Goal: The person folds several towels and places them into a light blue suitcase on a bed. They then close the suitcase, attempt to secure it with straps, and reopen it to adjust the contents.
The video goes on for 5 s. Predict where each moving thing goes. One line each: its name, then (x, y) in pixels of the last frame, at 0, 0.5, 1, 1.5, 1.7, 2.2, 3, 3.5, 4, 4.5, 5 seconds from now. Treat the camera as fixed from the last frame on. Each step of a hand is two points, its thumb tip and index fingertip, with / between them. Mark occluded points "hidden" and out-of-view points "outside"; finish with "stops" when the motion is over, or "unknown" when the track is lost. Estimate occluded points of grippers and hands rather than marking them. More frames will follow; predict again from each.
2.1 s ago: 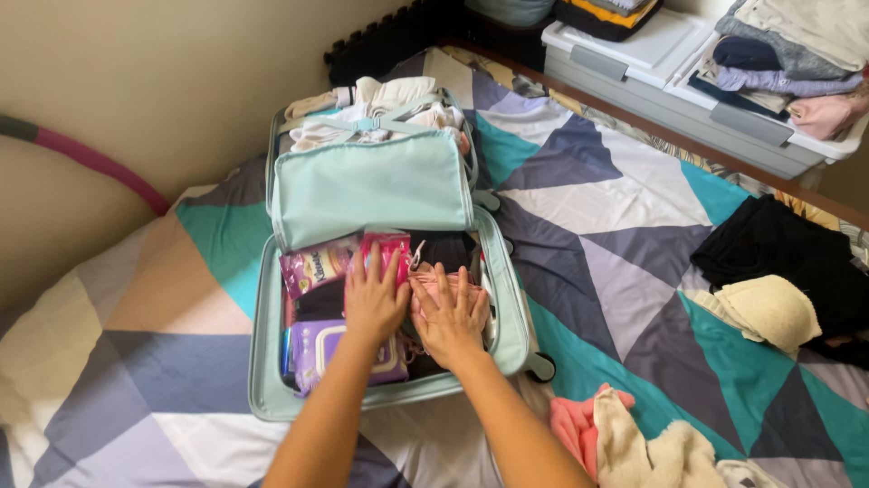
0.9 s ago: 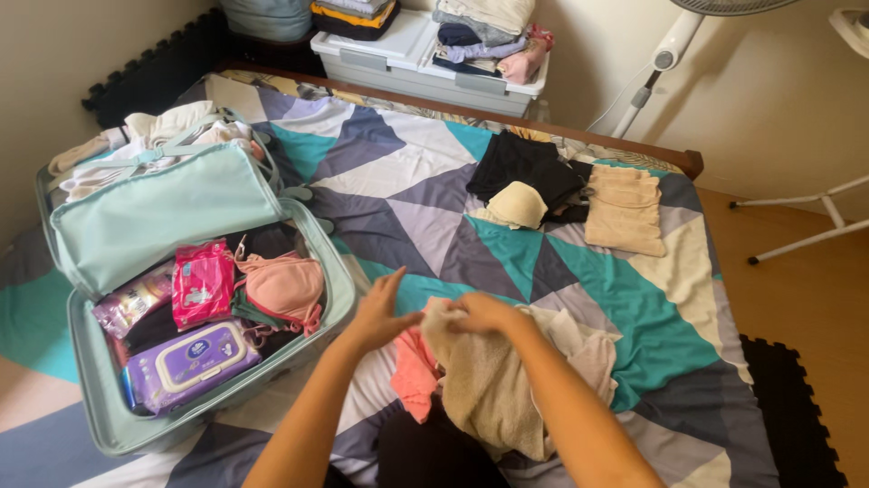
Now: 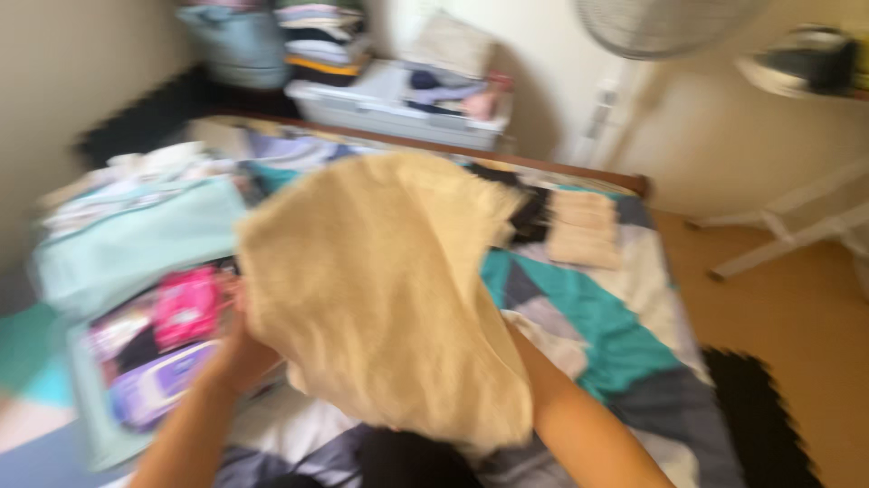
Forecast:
cream fluffy towel: (387, 291) (247, 482) (270, 396) (194, 253) (190, 216) (240, 352) (240, 319) (225, 324) (225, 332) (219, 337) (222, 354)
pale pink towel: hidden (451, 345) (451, 345) (451, 345) (451, 345) (451, 345) (451, 345) (451, 345) (451, 345) (451, 345) (510, 330)
white towel with blue print: hidden (501, 330) (501, 330) (501, 330) (501, 330) (501, 330) (501, 330) (501, 330) (501, 330) (495, 343) (491, 299)
coral towel: (400, 368) (400, 368) (400, 368) (400, 368) (400, 368) (400, 368) (400, 368) (400, 368) (400, 368) (400, 368) (428, 365)
left hand: (247, 290)/(318, 289) (133, 413)/(219, 397) (131, 404)/(181, 387) (1, 276)/(35, 269) (20, 299)/(29, 282) (149, 445)/(136, 418) (158, 345)/(142, 349) (212, 323)/(179, 299) (237, 335)/(194, 308) (268, 339)/(242, 302) (450, 413)/(431, 373)
right hand: (417, 321)/(383, 327) (323, 374)/(307, 370) (355, 312)/(332, 323) (323, 186)/(307, 173) (342, 198)/(325, 188) (374, 339)/(360, 313) (310, 289)/(319, 270) (230, 308)/(223, 278) (230, 332)/(228, 292) (403, 320)/(409, 298) (518, 310)/(524, 300)

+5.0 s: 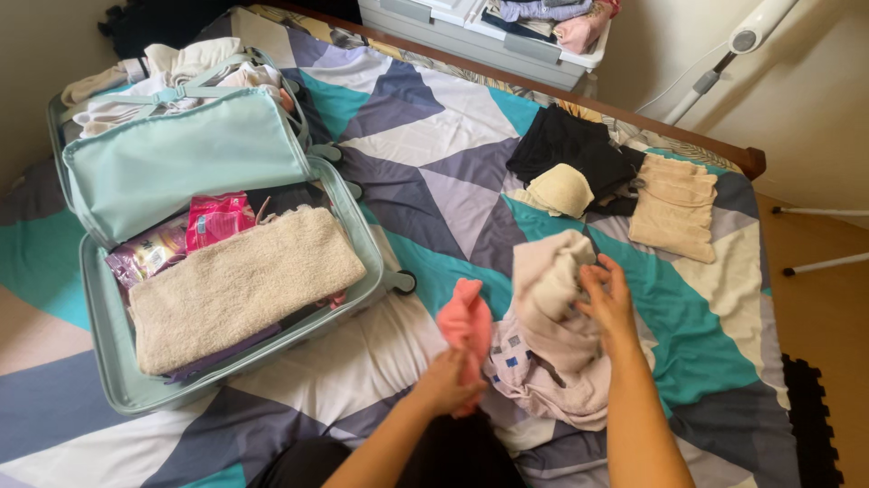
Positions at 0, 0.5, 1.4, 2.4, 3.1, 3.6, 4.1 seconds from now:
lilac towel: (563, 393) (530, 354) (254, 315) (135, 240) (202, 280) (217, 267) (218, 267)
pale pink towel: (554, 298) (537, 315) stops
coral towel: (466, 332) (474, 338) (421, 346) stops
left hand: (484, 388)/(465, 339) (463, 330)/(455, 322) (220, 280)/(211, 246) outside (126, 307)/(117, 298) (222, 268)/(200, 242) (247, 292)/(202, 255)
right hand: (578, 285)/(586, 273) (515, 333)/(522, 333) (293, 230)/(290, 230) (274, 116)/(267, 94) (319, 235)/(318, 223) (243, 263)/(237, 233) (250, 275)/(254, 230)

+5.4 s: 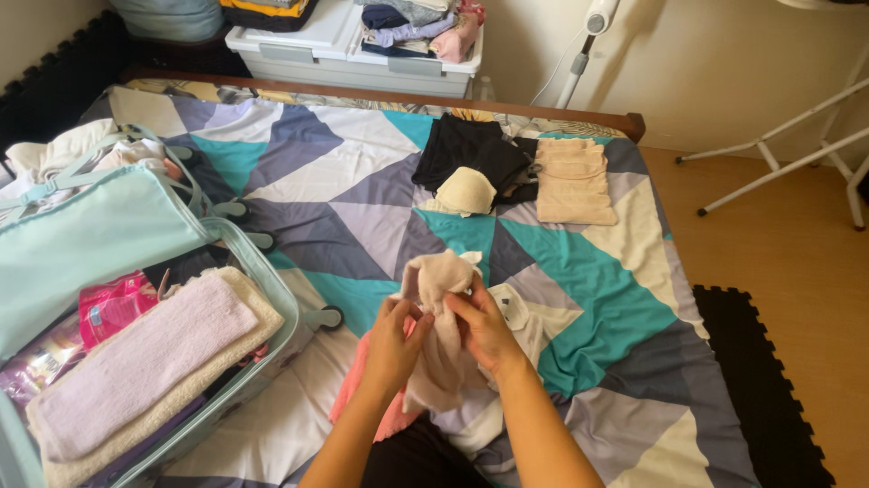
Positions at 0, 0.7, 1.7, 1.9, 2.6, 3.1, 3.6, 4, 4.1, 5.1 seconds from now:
pale pink towel: (441, 325) (421, 283) (236, 219) (93, 211) (163, 329) (138, 321) (128, 312) (70, 275) (96, 294) (115, 297)
left hand: (430, 319)/(422, 317) (322, 250)/(322, 228) (67, 206)/(47, 193) outside (43, 363)/outside (114, 392)/(92, 344) (30, 354)/(52, 333) outside/(10, 304) (50, 352)/(42, 316) (122, 298)/(80, 285)
right hand: (449, 296)/(446, 268) (502, 218)/(504, 202) (312, 145)/(303, 132) (225, 166)/(212, 150) (206, 265)/(225, 245) (198, 309)/(173, 289) (188, 266)/(156, 269) (144, 258)/(101, 247) (154, 287)/(135, 274) (132, 287)/(125, 263)

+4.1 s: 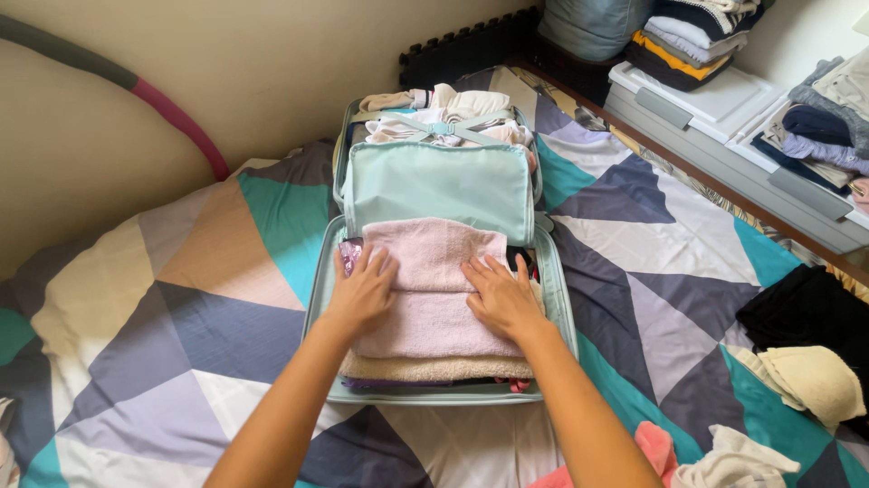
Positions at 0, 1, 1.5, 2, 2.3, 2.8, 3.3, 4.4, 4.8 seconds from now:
lilac towel: (434, 325) (434, 325) (434, 325) (449, 320) (452, 325) (446, 335) (446, 327) stops
white towel with blue print: (736, 464) (736, 464) (736, 464) (736, 464) (736, 464) (736, 464) outside outside (489, 418)
left hand: (387, 282)/(399, 251) (440, 266)/(419, 234) (435, 264)/(392, 235) (456, 326)/(435, 277) (464, 341)/(439, 286) (455, 352)/(432, 296) (457, 432)/(438, 366) (504, 358)/(527, 366) (402, 295)/(394, 263)
right hand: (478, 281)/(468, 258) (448, 259)/(452, 235) (445, 260)/(460, 238) (447, 263)/(461, 238) (460, 310)/(471, 273) (459, 328)/(472, 289) outside/(723, 462) (623, 401)/(551, 351) (616, 319)/(610, 276)

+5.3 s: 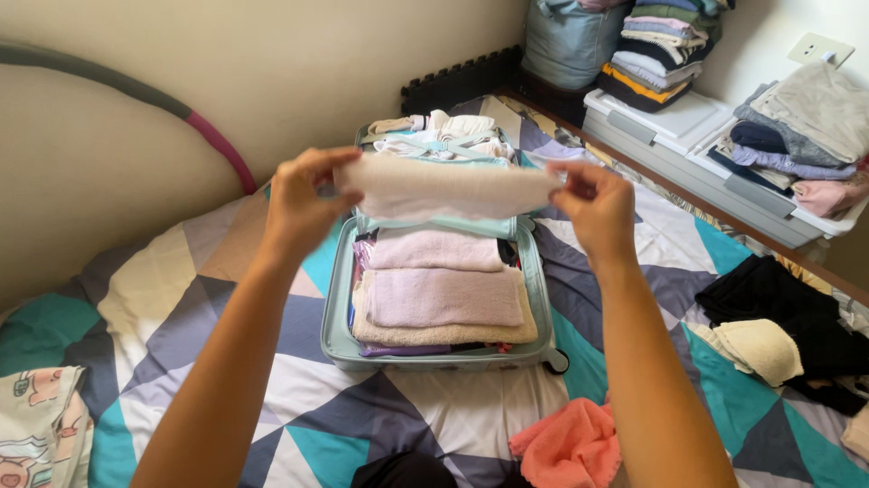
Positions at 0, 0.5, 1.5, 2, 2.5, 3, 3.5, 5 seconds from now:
white towel with blue print: (445, 187) (434, 264) (439, 156) (435, 228) (433, 236) (431, 241) (441, 243) (441, 243)
pinkish-white towel: (693, 438) (693, 438) (693, 438) (693, 438) (693, 438) (693, 438) (693, 438) (491, 349)
left hand: (359, 206)/(356, 164) (360, 276)/(361, 265) (377, 185)/(404, 162) (426, 236)/(437, 211) (433, 247)/(423, 225) (446, 280)/(426, 245) (444, 298)/(424, 260) (481, 332)/(495, 330)
right hand: (550, 200)/(550, 175) (510, 283)/(513, 278) (486, 189)/(464, 163) (448, 242)/(443, 222) (438, 247)/(440, 226) (438, 254)/(444, 229) (459, 294)/(470, 263) (510, 349)/(512, 339)

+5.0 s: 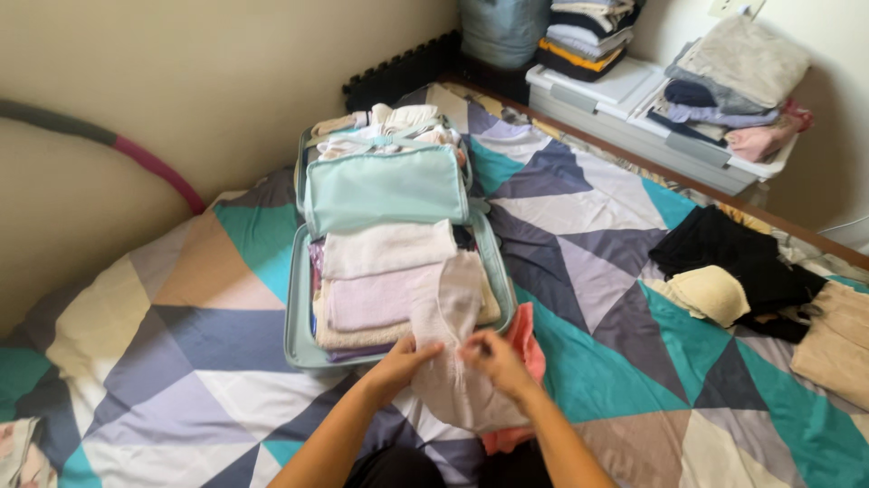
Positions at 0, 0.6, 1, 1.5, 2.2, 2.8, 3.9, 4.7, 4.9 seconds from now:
pinkish-white towel: (455, 339) (399, 263) (391, 231) (374, 239) (386, 260) (392, 266) (373, 265) stops
coral towel: (523, 366) (523, 366) (523, 366) (523, 366) (523, 366) (523, 366) (469, 306) (417, 269) (409, 302)
left hand: (432, 322)/(448, 319) (333, 221)/(307, 195) (322, 207)/(321, 172) (308, 295)/(304, 286) (348, 302)/(367, 268) (403, 290)/(384, 253) (433, 317)/(445, 298) (344, 282)/(336, 247) (321, 304)/(316, 286)
right hand: (462, 335)/(466, 326) (500, 198)/(491, 203) (483, 182)/(477, 151) (483, 277)/(482, 267) (451, 289)/(420, 260) (399, 282)/(412, 245) (516, 238)/(503, 243) (496, 288)/(495, 246) (499, 295)/(495, 272)

